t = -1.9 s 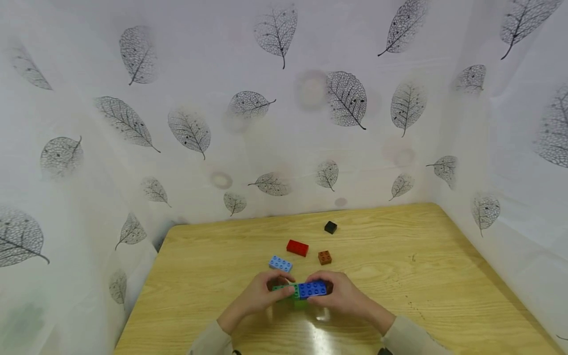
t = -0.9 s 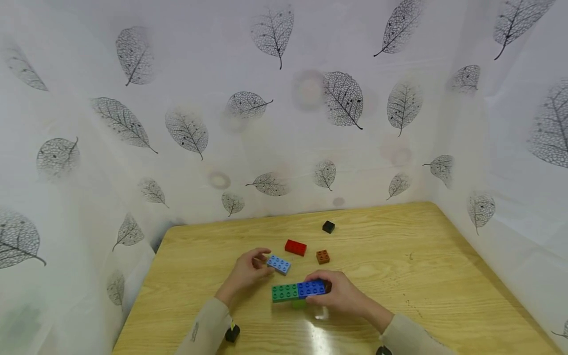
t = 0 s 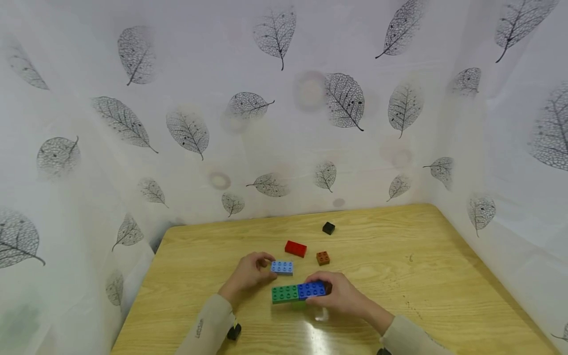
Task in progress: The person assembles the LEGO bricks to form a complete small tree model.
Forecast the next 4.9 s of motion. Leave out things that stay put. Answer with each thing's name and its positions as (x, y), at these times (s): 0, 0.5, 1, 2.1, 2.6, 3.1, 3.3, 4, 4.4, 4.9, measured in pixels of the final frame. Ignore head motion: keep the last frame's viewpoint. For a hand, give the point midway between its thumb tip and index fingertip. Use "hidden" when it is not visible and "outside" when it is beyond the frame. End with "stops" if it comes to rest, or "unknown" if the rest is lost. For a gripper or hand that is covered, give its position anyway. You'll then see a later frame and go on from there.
light blue 2x4 brick: (281, 267) (283, 268) (282, 268) (289, 277) (292, 286) stops
left hand: (276, 269) (276, 271) (274, 272) (281, 280) (284, 290) (284, 292) stops

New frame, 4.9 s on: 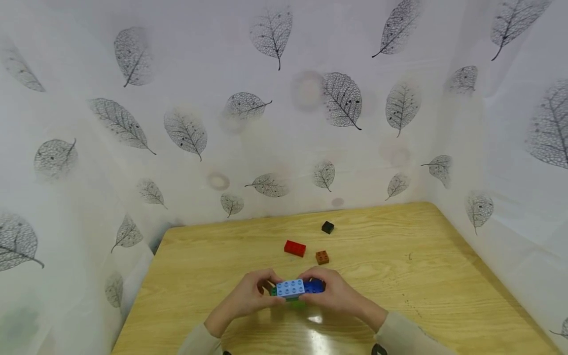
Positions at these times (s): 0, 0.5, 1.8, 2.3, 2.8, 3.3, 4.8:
right hand: (298, 289) (298, 290) (297, 292) (302, 279) (316, 257) (322, 254) (319, 260)

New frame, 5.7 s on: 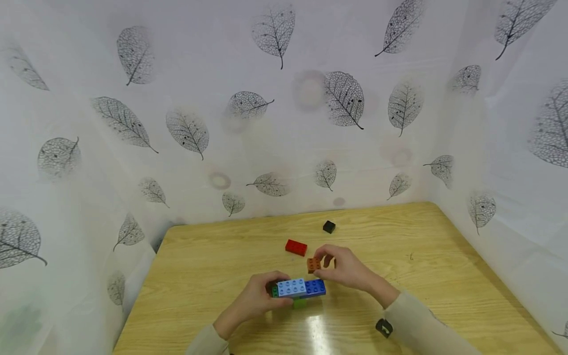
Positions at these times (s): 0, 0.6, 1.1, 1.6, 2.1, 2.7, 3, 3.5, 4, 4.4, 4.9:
brown 2x2 brick: (313, 265) (312, 276) (312, 282) stops
right hand: (313, 268) (312, 280) (311, 285) (312, 287) (312, 289) (313, 288) (312, 288) (309, 288) (308, 258) (306, 251) (305, 251)

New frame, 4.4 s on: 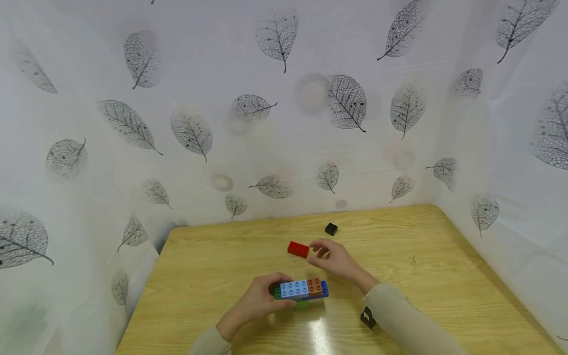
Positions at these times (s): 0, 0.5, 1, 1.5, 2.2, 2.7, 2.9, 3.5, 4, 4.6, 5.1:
red 2x4 brick: (298, 249) (298, 249) (299, 250) (300, 249) (300, 248) (300, 257) (301, 260) (303, 274) (302, 282) stops
right hand: (308, 253) (307, 253) (304, 254) (305, 253) (305, 252) (307, 261) (308, 264) (310, 277) (309, 284) stops

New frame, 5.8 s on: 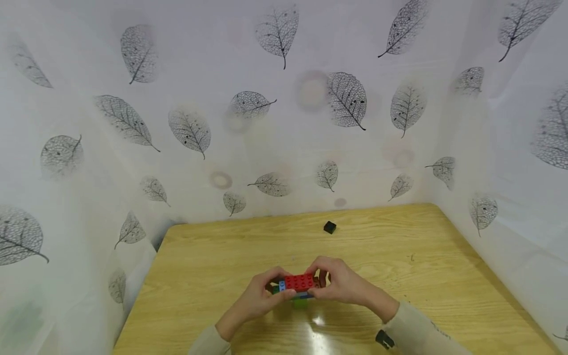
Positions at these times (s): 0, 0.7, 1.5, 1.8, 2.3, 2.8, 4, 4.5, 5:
black 2x2 brick: (330, 227) (330, 227) (330, 227) (330, 227) (330, 227) (330, 228) (329, 227) (327, 230) (318, 237)
right hand: (307, 287) (306, 286) (309, 265) (317, 246) (329, 233) (333, 230) (330, 229) (329, 232) (321, 241)

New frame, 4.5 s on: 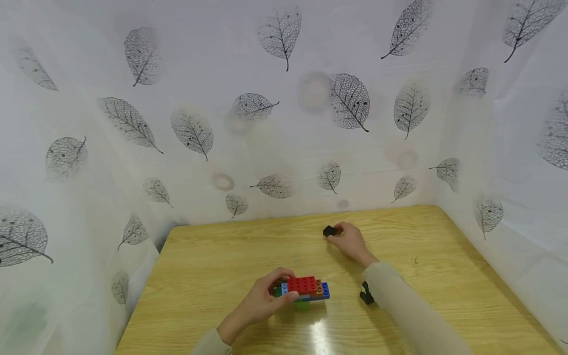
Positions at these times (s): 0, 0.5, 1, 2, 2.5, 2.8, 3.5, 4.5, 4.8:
black 2x2 brick: (329, 232) (321, 239) (311, 252) (304, 271) (302, 280) stops
right hand: (331, 234) (324, 243) (314, 255) (306, 275) (304, 284) stops

